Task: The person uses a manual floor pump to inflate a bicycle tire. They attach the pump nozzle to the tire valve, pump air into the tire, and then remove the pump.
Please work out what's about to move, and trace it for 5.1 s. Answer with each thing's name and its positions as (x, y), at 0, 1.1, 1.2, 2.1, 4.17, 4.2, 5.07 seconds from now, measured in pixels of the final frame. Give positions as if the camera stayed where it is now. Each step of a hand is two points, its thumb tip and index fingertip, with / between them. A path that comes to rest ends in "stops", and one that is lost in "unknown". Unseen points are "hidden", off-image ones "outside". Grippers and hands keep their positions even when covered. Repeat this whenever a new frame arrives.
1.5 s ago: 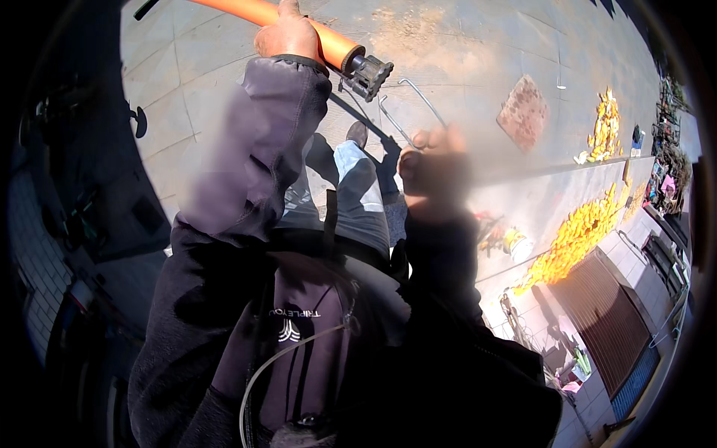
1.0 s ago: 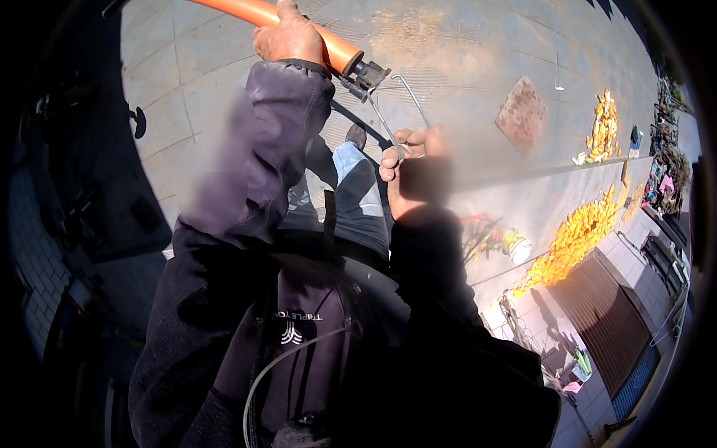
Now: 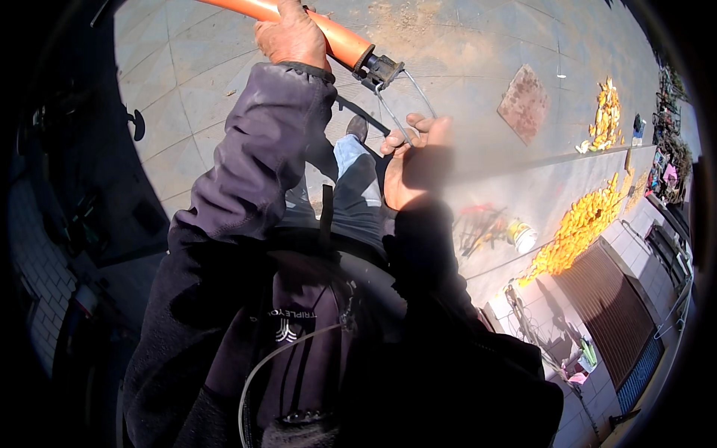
orange floor pump: (274, 11) (270, 16) (266, 20) (270, 12) (259, 29) (260, 26) (260, 39)
U-shaped metal wire foot bracket: (406, 106) (429, 91) (415, 99) (399, 106) (448, 139) (436, 141) (356, 158)
left hand: outside/(296, 3) (296, 6)/(302, 18) (293, 7)/(300, 20) (298, 3)/(304, 12) (276, 40)/(280, 40) (277, 35)/(280, 36) (254, 28)/(261, 35)
right hand: (457, 122)/(423, 125) (471, 114)/(443, 120) (453, 119)/(433, 129) (444, 118)/(417, 123) (457, 127)/(446, 136) (450, 128)/(438, 138) (345, 204)/(341, 173)

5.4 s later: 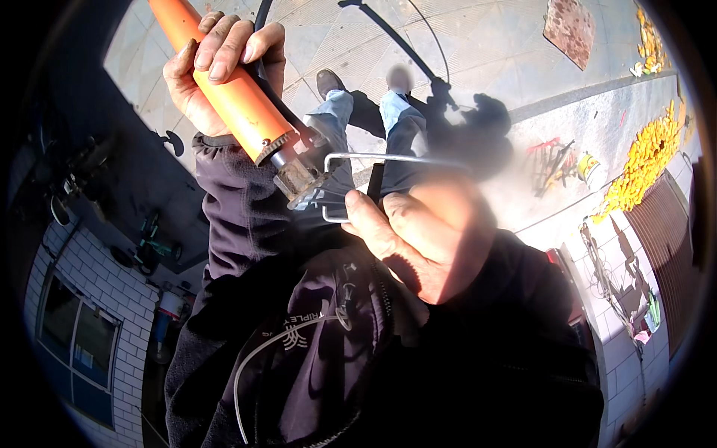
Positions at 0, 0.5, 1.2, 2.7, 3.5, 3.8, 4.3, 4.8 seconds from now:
orange floor pump: (207, 62) (223, 56) (239, 41) outside hidden hidden hidden hidden
U-shaped metal wire foot bracket: (383, 179) (379, 169) (406, 113) (308, 100) outside hidden hidden hidden
left hand: (178, 50)/(198, 38) (196, 41)/(212, 44) (246, 25)/(251, 27) outside outside unknown
right hand: (382, 245)/(365, 210) (388, 227)/(367, 191) (387, 158)/(390, 140) outside unknown

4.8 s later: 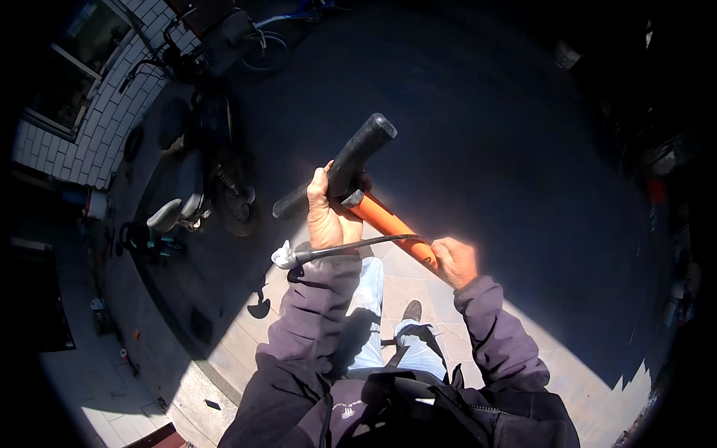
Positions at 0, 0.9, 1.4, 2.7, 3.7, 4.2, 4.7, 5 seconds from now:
orange floor pump: (394, 230) (279, 10) (247, 14) (239, 21) (239, 9) (245, 8) (259, 2) (263, 3)
U-shaped metal wire foot bracket: hidden hidden hidden (256, 10) (252, 4) outside outside hidden
left hand: (310, 171)/(341, 158) (245, 9)/(244, 10) (210, 19)/(214, 19) (213, 17)/(215, 21) (218, 1)/(221, 5) outside outside outside
right hand: (433, 246)/(434, 246) (314, 4)/(316, 12) (303, 3)/(305, 9) (271, 20)/(268, 20) (264, 11)/(265, 11) (277, 10)/(279, 11) (287, 5)/(287, 4) (285, 6)/(285, 6)

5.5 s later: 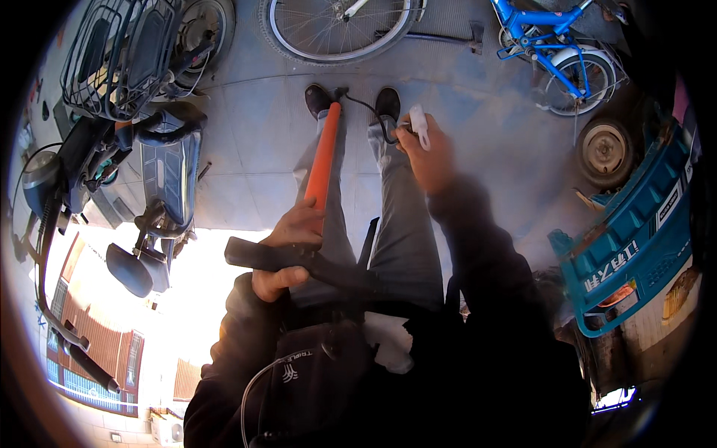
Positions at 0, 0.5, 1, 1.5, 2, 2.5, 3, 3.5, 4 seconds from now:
orange floor pump: (320, 174) (328, 142) (334, 140) (333, 131) (334, 132) (332, 130) (328, 122) stops
left hand: (310, 278)/(321, 239) (338, 224)/(338, 185) (313, 215)/(322, 182) (259, 26)/(253, 24) (270, 12)/(262, 10) (270, 11)/(267, 10) (270, 13)/(267, 12) (271, 11)/(268, 9) (277, 11)/(273, 4)
right hand: (400, 132)/(404, 121) (352, 78)/(356, 72) (311, 28)/(310, 37) (305, 10)/(292, 22) (303, 11)/(289, 19) (302, 11)/(288, 16) (303, 6)/(289, 13) (300, 8)/(287, 16) (297, 9)/(284, 19)

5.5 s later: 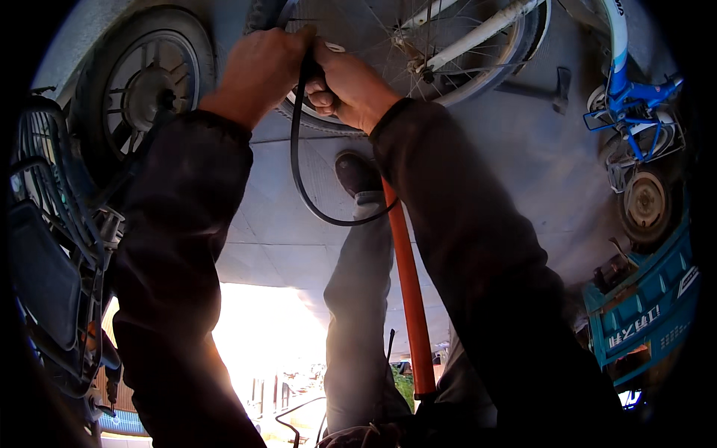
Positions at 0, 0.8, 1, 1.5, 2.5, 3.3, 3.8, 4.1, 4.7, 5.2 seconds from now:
orange floor pump: (410, 291) (410, 286) (410, 287) (410, 286) (411, 290) (411, 292) (411, 299) (420, 318) (449, 423) (448, 382)
left hand: (297, 51)/(307, 32) (293, 48)/(303, 36) (292, 48)/(303, 34) (304, 48)/(303, 40) (301, 51)/(299, 41) (295, 93)/(290, 92) (350, 267)/(340, 248) (406, 359)/(406, 341) outside (435, 416)/(416, 412)
right hand: (318, 39)/(311, 70) (317, 38)/(324, 62) (312, 46)/(327, 62) (312, 68)/(346, 73) (328, 58)/(332, 76) (335, 52)/(332, 72) (429, 379)/(430, 356) (428, 405)/(418, 385) (439, 447)/(452, 442) (455, 395)/(463, 390)

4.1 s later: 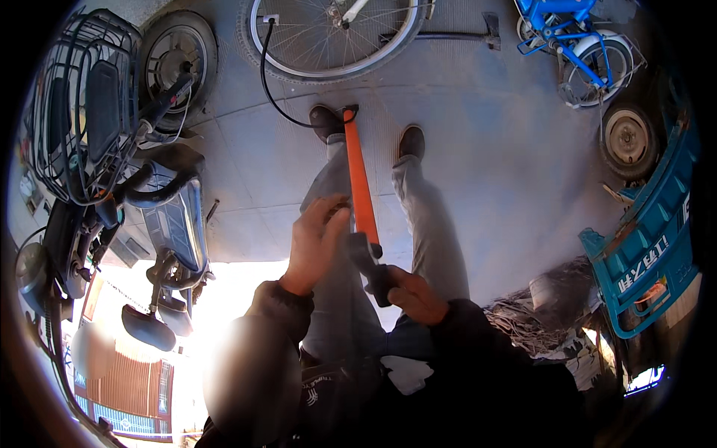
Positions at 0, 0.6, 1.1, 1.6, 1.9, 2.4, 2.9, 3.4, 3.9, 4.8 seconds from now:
orange floor pump: (360, 190) (390, 283) (384, 235) (372, 219) (379, 226) (375, 219) (400, 350) (364, 205) (409, 412) (406, 408)
left hand: (343, 216)/(346, 207) (378, 374)/(371, 372) (388, 300)/(365, 292) (357, 269)/(353, 268) (365, 275)/(359, 273) (356, 272)/(352, 270) (369, 396)/(363, 395) (340, 242)/(335, 238) (374, 444)/(362, 447) (377, 436)/(358, 442)
right hand: (385, 296)/(375, 278) (410, 366)/(423, 357) (417, 290)/(424, 283) (406, 269)/(410, 261) (417, 276)/(423, 268) (405, 274)/(409, 264) (435, 391)/(444, 379) (387, 242)/(390, 233) (446, 433)/(459, 430) (448, 425)/(461, 419)

